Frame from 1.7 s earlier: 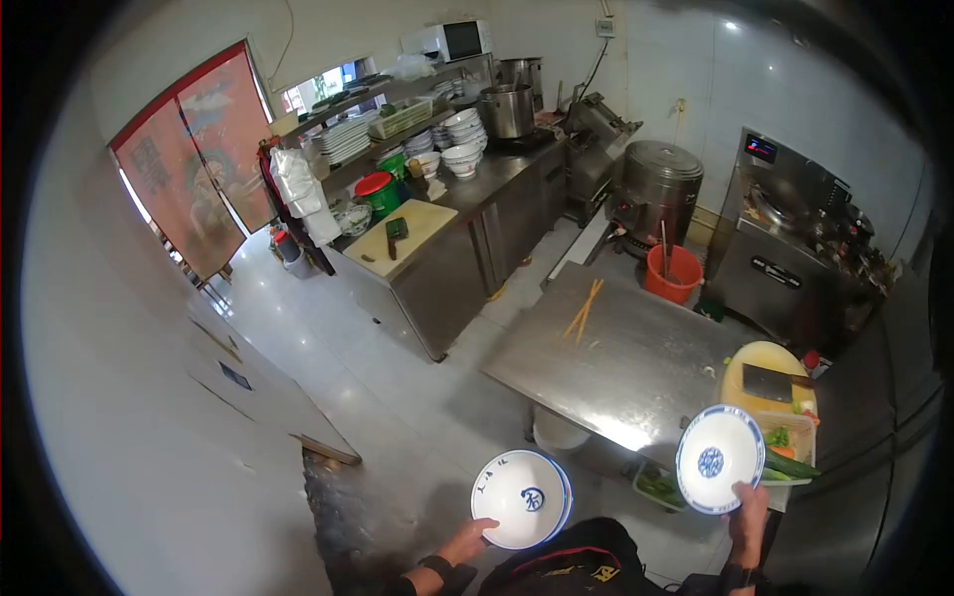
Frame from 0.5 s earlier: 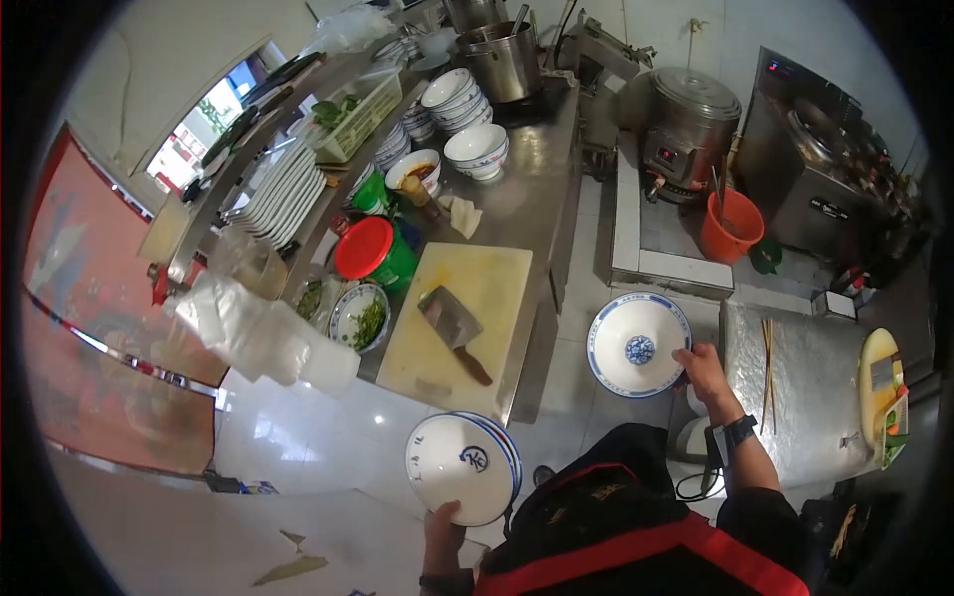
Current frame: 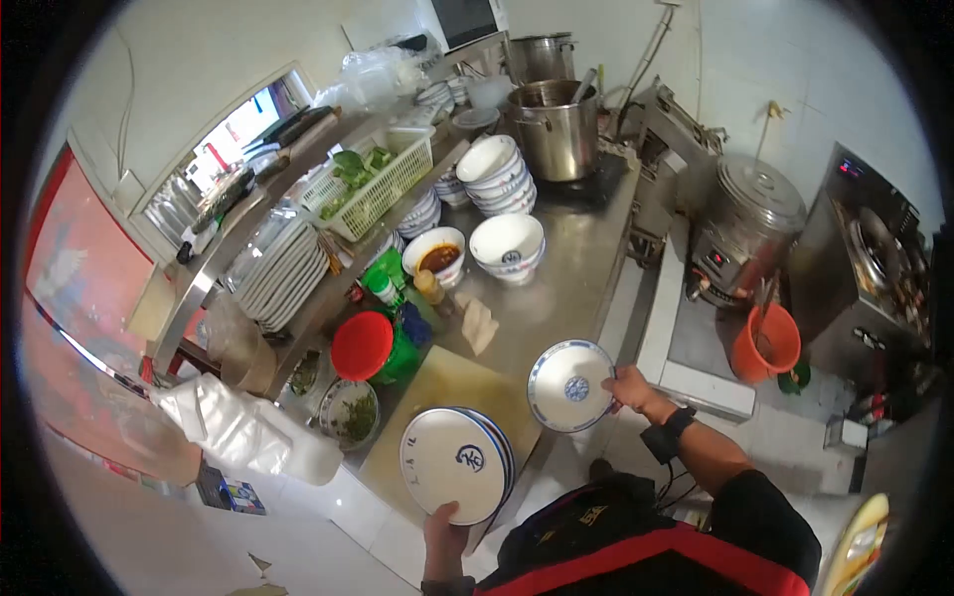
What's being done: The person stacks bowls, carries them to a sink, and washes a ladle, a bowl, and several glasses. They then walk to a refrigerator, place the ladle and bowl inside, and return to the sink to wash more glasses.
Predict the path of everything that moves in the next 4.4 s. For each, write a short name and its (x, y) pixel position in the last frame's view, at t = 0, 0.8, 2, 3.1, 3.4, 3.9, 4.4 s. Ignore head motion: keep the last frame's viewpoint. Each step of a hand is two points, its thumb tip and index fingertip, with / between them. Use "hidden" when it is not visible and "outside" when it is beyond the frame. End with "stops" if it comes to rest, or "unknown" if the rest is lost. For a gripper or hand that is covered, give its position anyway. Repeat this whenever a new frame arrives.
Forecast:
short stack of white bowls with blue emblem: (456, 465) (476, 267) (488, 258) stops
shallow white dish with blue floral pattern: (572, 386) (531, 352) (531, 352) (530, 351) (532, 342) (510, 322) (552, 182)
tall stack of blue-rimmed bowls: (496, 177) (496, 177) (496, 177) (492, 181) (485, 190) (477, 196) (477, 196)
left hand: (455, 506)/(449, 484) (462, 295)/(458, 290) (481, 280)/(475, 290) (525, 377)/(520, 384) (529, 369)/(523, 374) (494, 357)/(476, 357) (535, 184)/(530, 185)
right hand: (604, 383)/(603, 389) (557, 280)/(562, 285) (492, 226)/(488, 238) (512, 157)/(502, 160) (517, 170)/(508, 183) (540, 202)/(534, 211) (578, 185)/(572, 189)

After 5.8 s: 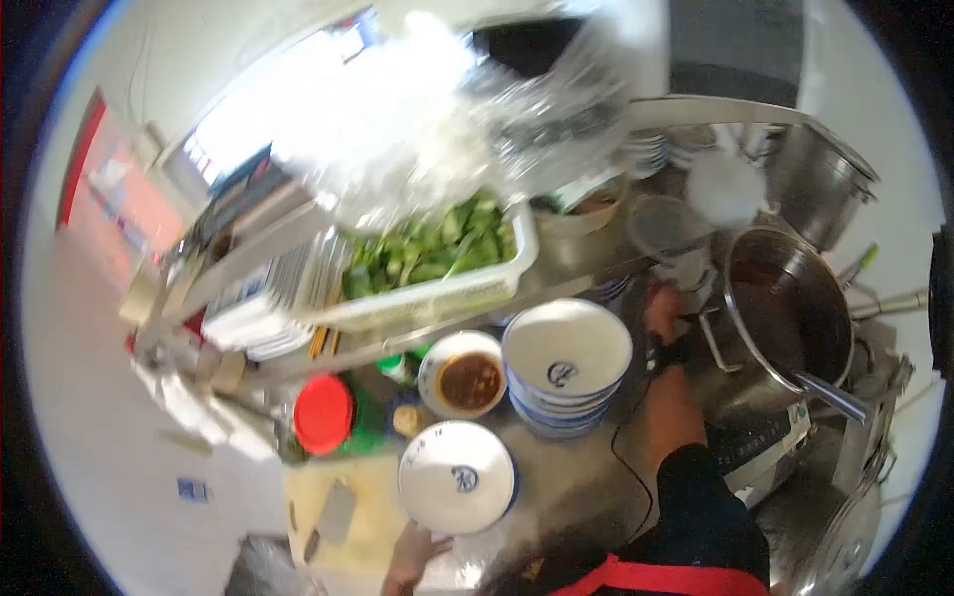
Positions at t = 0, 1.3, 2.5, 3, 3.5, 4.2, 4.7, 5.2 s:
left hand: (428, 530)/(425, 511) (450, 530)/(431, 497) outside outside outside unknown
right hand: (670, 282)/(662, 280) (607, 426)/(599, 431) (270, 569)/(279, 564) outside unknown

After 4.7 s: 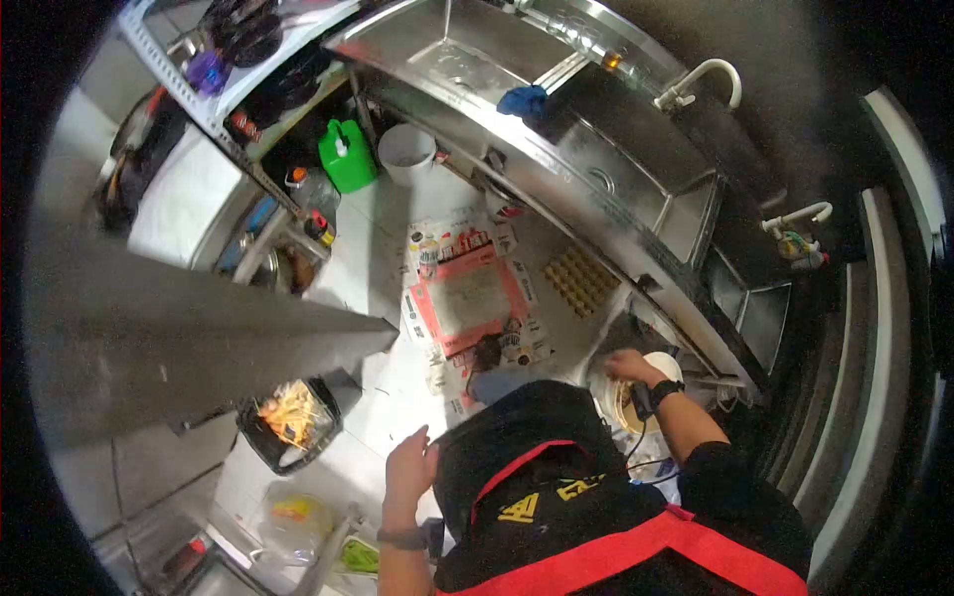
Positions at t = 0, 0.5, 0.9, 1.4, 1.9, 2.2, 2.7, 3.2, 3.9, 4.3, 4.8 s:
blue dishcloth: (522, 101) (522, 101) (542, 92) (662, 167) (696, 203) (700, 175) (663, 156) (685, 187) (684, 144) (671, 167) (680, 136)
white plastic ladle: hidden (574, 191) (574, 191) (574, 191) (577, 183) (609, 122) (659, 103) (677, 170) (675, 133) (678, 141) (688, 135)
white faucet lever: hidden (686, 101) (686, 101) (686, 101) (686, 101) (686, 101) (686, 101) (694, 95) (708, 77) stops
left hand: (437, 446)/(426, 426) (517, 131)/(519, 106) (540, 95)/(545, 80) (590, 165)/(593, 164) (594, 183)/(588, 186) (627, 120)/(622, 119) (674, 107)/(671, 115) (706, 116)/(695, 108) (667, 124)/(656, 122) (672, 136)/(659, 143) (683, 130)/(672, 138)
right hand: (607, 363)/(611, 368) (624, 183)/(619, 184) (624, 138)/(620, 145) (676, 155)/(666, 152) (716, 194)/(707, 200) (717, 167)/(710, 166) (667, 146)/(676, 145) (698, 181)/(697, 180) (689, 143)/(696, 143) (680, 152)/(684, 159) (699, 131)/(693, 129)

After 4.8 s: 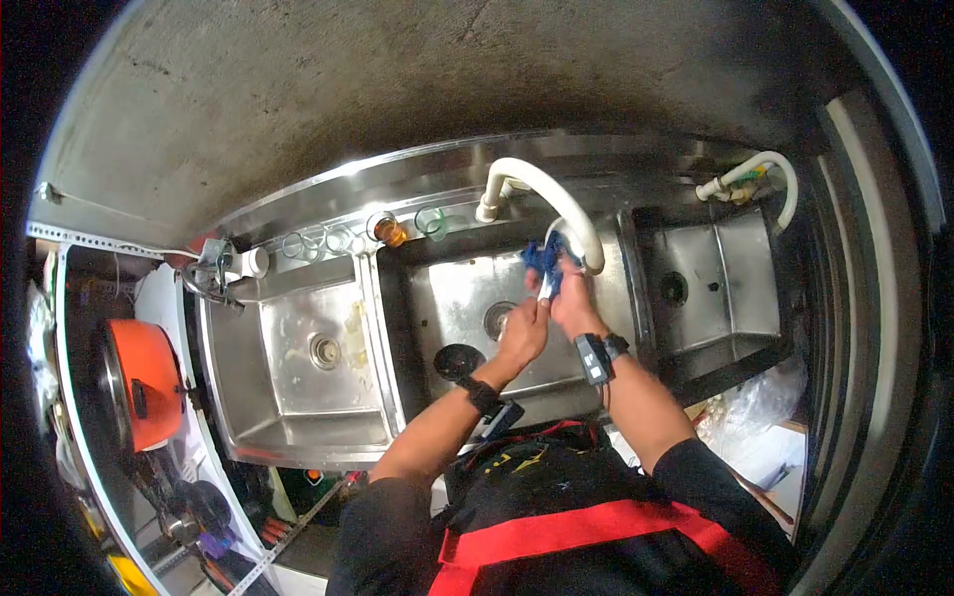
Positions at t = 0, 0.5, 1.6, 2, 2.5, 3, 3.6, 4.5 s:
blue dishcloth: (543, 264) (555, 317) (577, 343) (586, 340) (538, 264) (545, 245) (558, 274) (572, 307)
white plastic ladle: (552, 268) (531, 260) (573, 293) (575, 298) hidden hidden hidden hidden
small black bowl: (458, 362) (458, 362) (459, 357) (510, 311) (533, 272) (536, 257) (559, 274) (558, 272)
left hand: (543, 300)/(538, 310) (510, 234)/(520, 235) (464, 376)/(460, 367) (494, 295)/(505, 305) (546, 269)/(542, 284) (519, 238)/(541, 237) (556, 275)/(536, 249) (558, 264)/(566, 254)
right hand: (561, 249)/(551, 247) (550, 307)/(555, 301) (570, 336)/(582, 337) (588, 340)/(598, 334) (553, 271)/(553, 266) (559, 272)/(558, 254) (579, 256)/(555, 248) (558, 275)/(556, 269)

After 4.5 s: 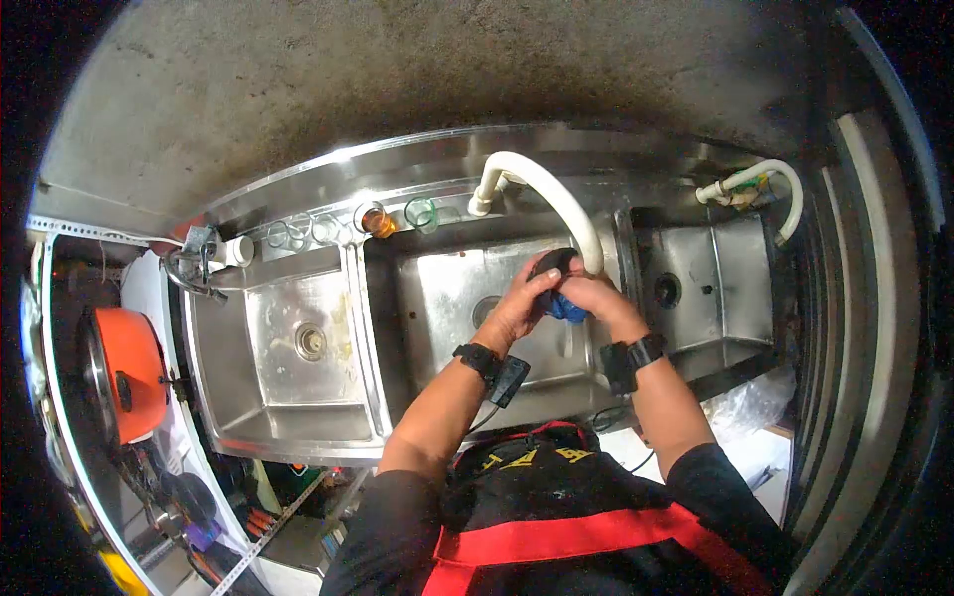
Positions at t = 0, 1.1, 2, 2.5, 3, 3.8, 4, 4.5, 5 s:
blue dishcloth: (565, 307) (601, 186) stops
white plastic ladle: hidden hidden hidden (563, 276) (563, 276) (563, 276) (567, 311) (553, 303) (539, 302)
small black bowl: (553, 273) (563, 271) (539, 285) (552, 306) (563, 296) (448, 356) (450, 352) (464, 355) (430, 368)
left hand: (553, 265)/(562, 253) (535, 249)/(547, 243) (541, 322)/(545, 310) (544, 338)/(548, 333) (561, 285)/(567, 291) (439, 371)/(435, 372) (443, 371)/(438, 374) (459, 366)/(456, 365) (437, 375)/(432, 371)
right hand: (553, 275)/(551, 268) (585, 272)/(574, 261) (562, 288)/(557, 292) (571, 302)/(565, 300) (589, 285)/(573, 281) (563, 306)/(568, 306) (561, 318)/(562, 323) (544, 321)/(545, 325) (574, 302)/(581, 301)

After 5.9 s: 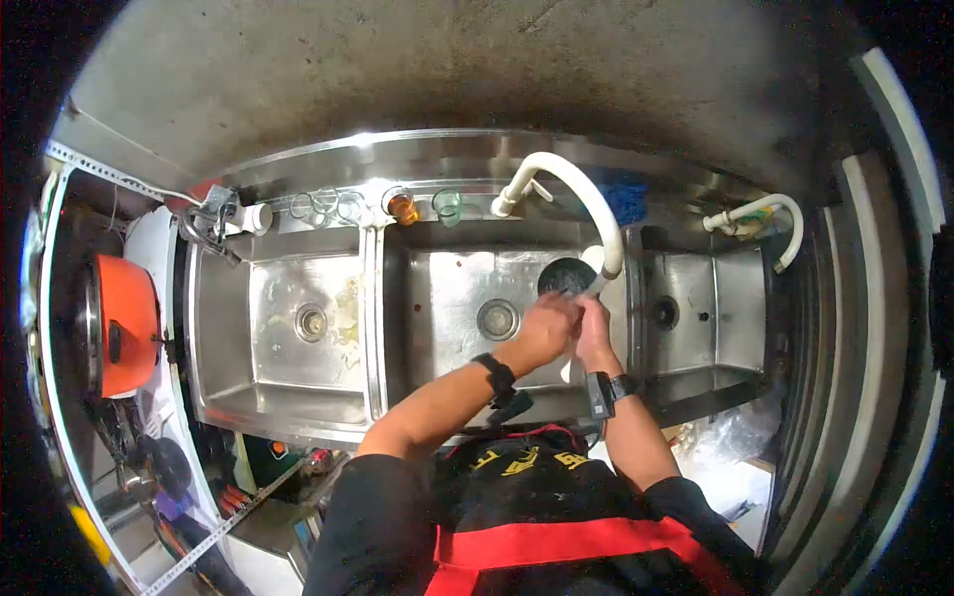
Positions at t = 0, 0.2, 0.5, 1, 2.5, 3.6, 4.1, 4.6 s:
white plastic ladle: (589, 279) (601, 291) (651, 301) (711, 389) outside outside outside (847, 543)
small black bowl: (566, 283) (577, 302) (620, 307) (617, 360) outside outside (767, 585) (818, 528)
left hand: (565, 328)/(571, 316) (536, 302)/(556, 287) (539, 235)/(544, 203) (541, 214)/(536, 211) (595, 518)/(595, 509) outside (741, 521)/(739, 515) (796, 490)/(794, 487)
right hand: (583, 297)/(580, 300) (592, 307)/(592, 314) (613, 316)/(645, 301) (605, 370)/(638, 336) outside outside (767, 589)/(765, 587) (817, 532)/(814, 532)

